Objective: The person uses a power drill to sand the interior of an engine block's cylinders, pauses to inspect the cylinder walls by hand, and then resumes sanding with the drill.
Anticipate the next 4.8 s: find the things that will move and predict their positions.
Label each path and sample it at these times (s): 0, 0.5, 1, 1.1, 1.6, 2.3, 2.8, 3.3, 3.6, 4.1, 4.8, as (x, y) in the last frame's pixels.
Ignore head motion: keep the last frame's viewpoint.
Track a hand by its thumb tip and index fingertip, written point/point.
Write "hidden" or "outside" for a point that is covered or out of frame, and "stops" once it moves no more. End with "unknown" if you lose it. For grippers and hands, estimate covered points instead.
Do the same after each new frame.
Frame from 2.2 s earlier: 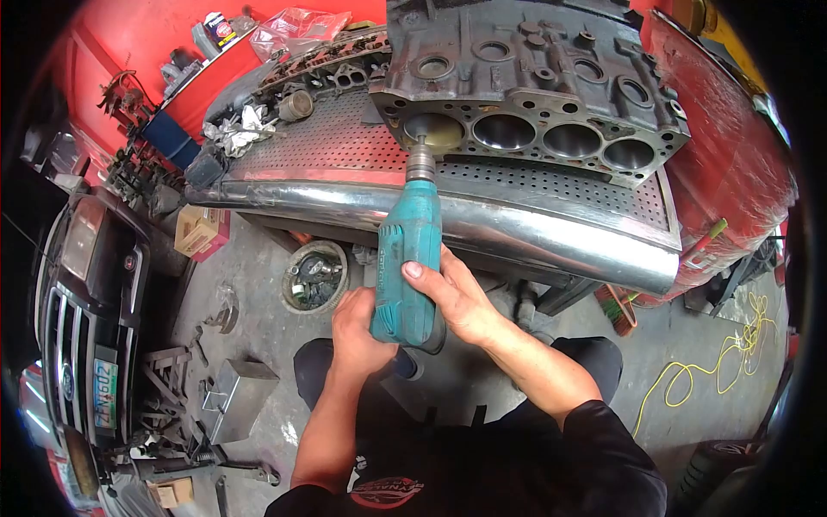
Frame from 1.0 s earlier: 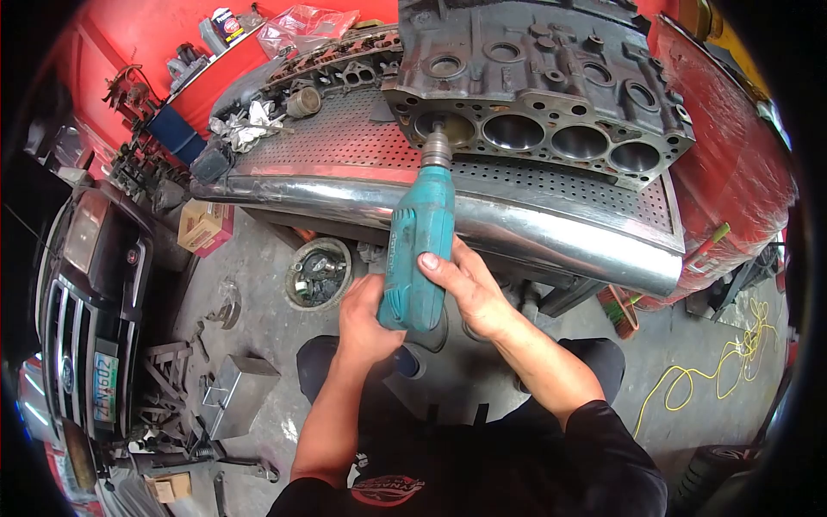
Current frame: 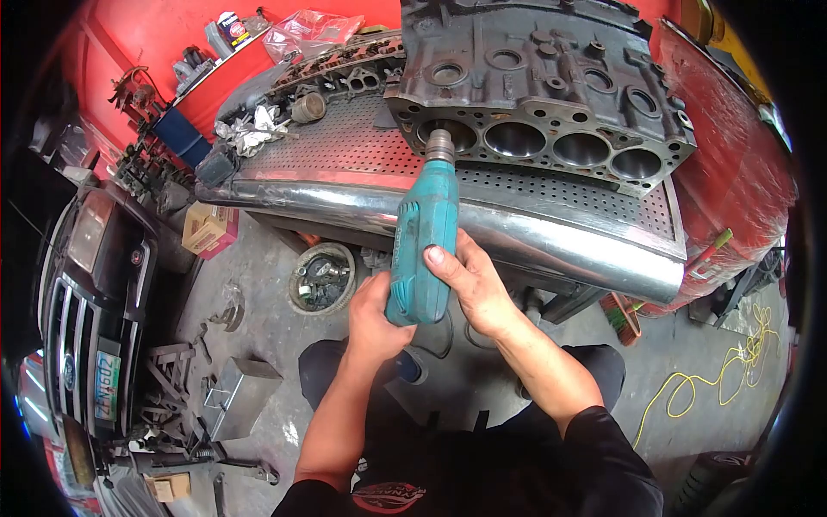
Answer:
teal power drill with sanding attachment: (426, 233) (424, 252) (426, 238) (427, 235) (421, 253) (424, 253) (425, 243) (426, 233) (423, 229) (420, 247) (424, 243)
left hand: (416, 307)/(405, 286) (414, 327)/(400, 307) (416, 310)/(408, 283) (416, 307)/(407, 282) (412, 330)/(401, 300) (413, 329)/(401, 302) (413, 320)/(399, 299) (420, 303)/(405, 283) (418, 299)/(407, 273) (411, 324)/(401, 297) (416, 313)/(402, 291)
right hand: (428, 249)/(424, 227) (424, 275)/(421, 248) (427, 255)/(425, 230) (428, 254)/(426, 229) (429, 268)/(420, 252) (447, 265)/(421, 264) (446, 257)/(421, 254) (449, 244)/(424, 243) (446, 240)/(424, 241) (441, 266)/(419, 262) (440, 260)/(423, 257)

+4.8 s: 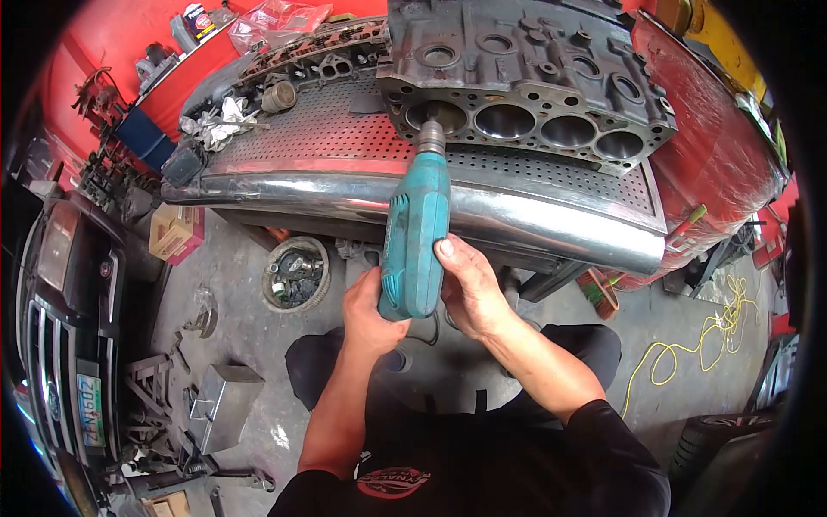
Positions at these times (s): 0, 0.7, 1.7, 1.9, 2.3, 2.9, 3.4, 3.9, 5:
teal power drill with sanding attachment: (417, 226) (413, 223) (412, 225) (416, 217) (416, 244) (422, 217) (421, 319) (424, 333) (449, 325)
left hand: (411, 299)/(395, 278) (403, 293)/(393, 265) (409, 297)/(394, 275) (408, 290)/(397, 259) (412, 312)/(399, 293) (414, 289)/(402, 255) (398, 362)/(371, 323) (400, 382)/(377, 339) unknown
right hand: (440, 242)/(418, 241) (436, 235)/(414, 236) (437, 239)/(413, 240) (440, 228)/(415, 232) (438, 261)/(417, 258) (445, 224)/(420, 229) (404, 356)/(402, 325) (428, 369)/(406, 339) (451, 351)/(436, 331)

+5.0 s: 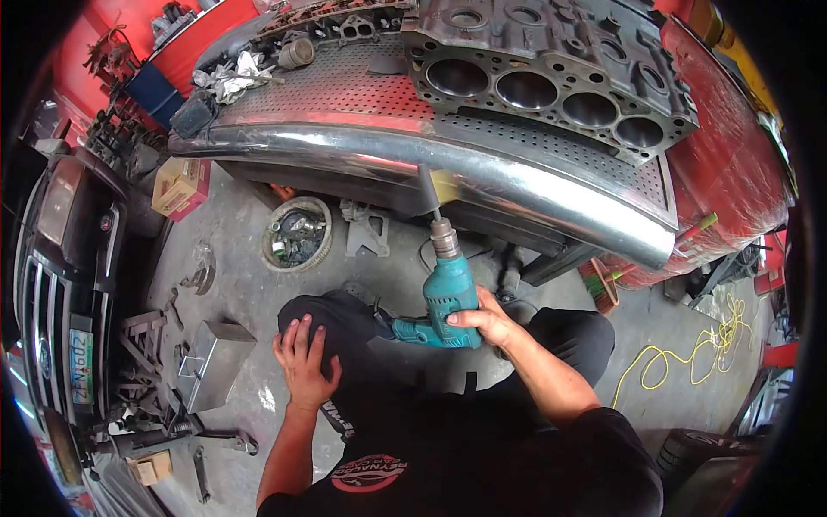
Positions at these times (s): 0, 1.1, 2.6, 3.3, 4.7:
teal power drill with sanding attachment: (450, 292) (449, 296) (454, 298) (440, 319) (416, 311)
right hand: (449, 319)/(436, 298) (449, 323)/(432, 301) (454, 329)/(439, 304) (439, 344)/(426, 321) (421, 338)/(415, 308)

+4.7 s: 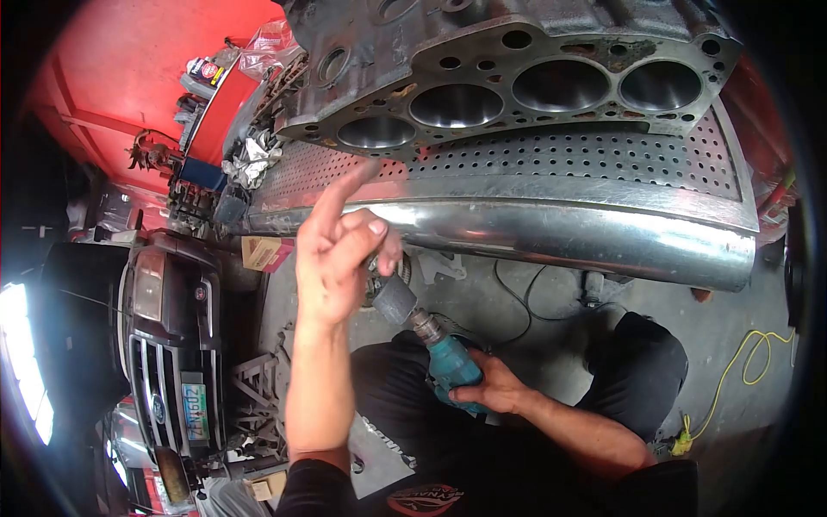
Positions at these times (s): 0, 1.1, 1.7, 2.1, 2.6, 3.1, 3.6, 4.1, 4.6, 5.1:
teal power drill with sanding attachment: (451, 364) (445, 361) (453, 364) (461, 364) (475, 374) (463, 363) (378, 331) (266, 344) (273, 333) (370, 405)
left hand: (382, 224)/(375, 163) (348, 192)/(345, 128) (406, 148)/(382, 127) (426, 155)/(414, 139) (434, 175)/(389, 122) (354, 357)/(339, 338) (400, 360)/(362, 341) (300, 379)/(296, 338) (312, 378)/(309, 334) (409, 436)/(386, 417)
right hand: (450, 395)/(455, 358) (445, 393)/(448, 361) (448, 392)/(447, 363) (455, 388)/(453, 366) (466, 388)/(467, 367) (457, 384)/(457, 362) (348, 346)/(369, 331) (321, 280)/(293, 239) (385, 326)/(386, 302) (338, 463)/(384, 393)

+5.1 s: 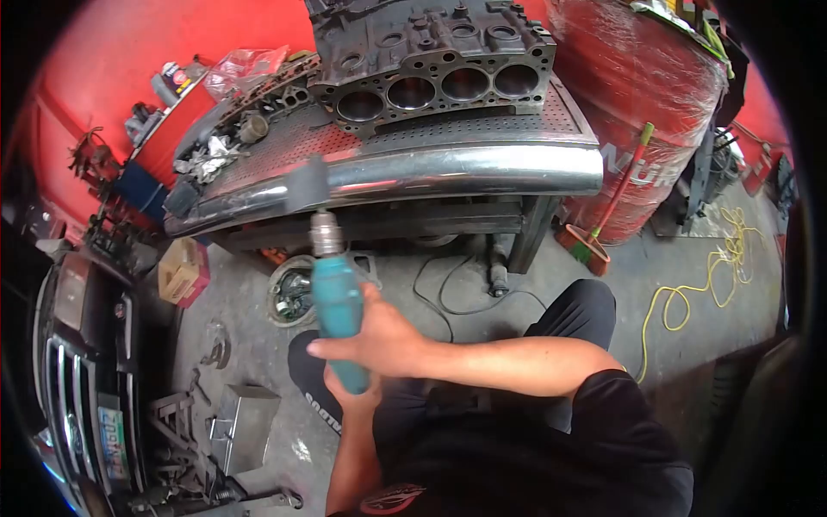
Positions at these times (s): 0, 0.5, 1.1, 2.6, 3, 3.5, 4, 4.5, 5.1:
teal power drill with sanding attachment: (339, 308) (427, 224) (410, 190) (406, 166) (401, 187) (406, 165) (408, 187) (410, 165) (411, 148)
left hand: (373, 355)/(348, 338) (415, 290)/(400, 255) (410, 255)/(394, 240) (408, 230)/(396, 208) (401, 257)/(392, 227) (412, 228)/(401, 207) (412, 254)/(398, 232) (419, 225)/(403, 206) (413, 199)/(396, 188)
right hand: (318, 350)/(351, 293) (427, 229)/(408, 220) (406, 178)/(396, 186) (418, 165)/(397, 168) (424, 213)/(394, 188) (431, 185)/(402, 174) (433, 212)/(399, 185) (434, 192)/(408, 179) (419, 200)/(416, 165)

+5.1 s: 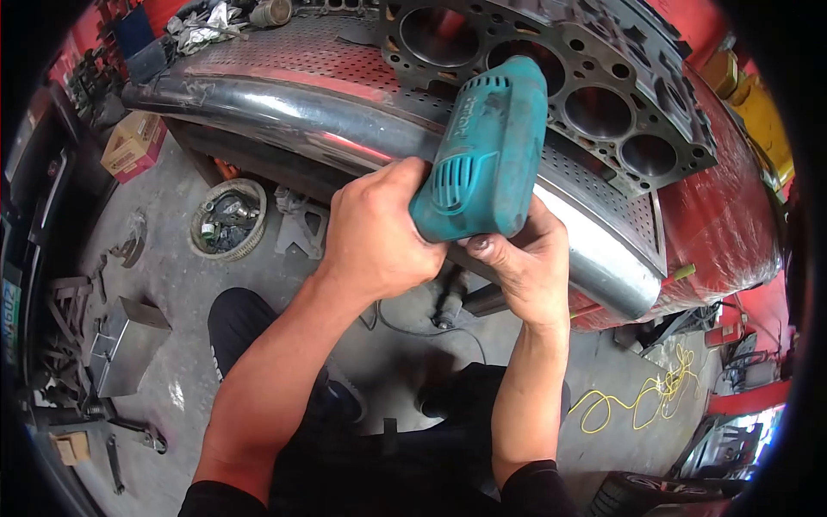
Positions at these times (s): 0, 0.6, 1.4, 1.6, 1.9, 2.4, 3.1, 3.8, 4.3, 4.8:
teal power drill with sanding attachment: (488, 149) (506, 122) (507, 126) (494, 148) (476, 193) (464, 230) (490, 141) (498, 111) (506, 110) (456, 166)
left hand: (440, 224)/(425, 194) (482, 210)/(436, 164) (474, 213)/(435, 165) (440, 225)/(420, 194) (415, 272)/(408, 237) (404, 319)/(392, 290) (442, 221)/(429, 186) (450, 178)/(456, 141) (459, 175)/(457, 146) (403, 264)/(407, 219)
right hand: (460, 246)/(475, 177) (495, 191)/(485, 162) (503, 206)/(484, 180) (486, 245)/(475, 208) (477, 301)/(468, 237) (482, 368)/(464, 280) (471, 286)/(478, 180) (471, 226)/(491, 146) (487, 219)/(499, 147) (433, 308)/(476, 208)

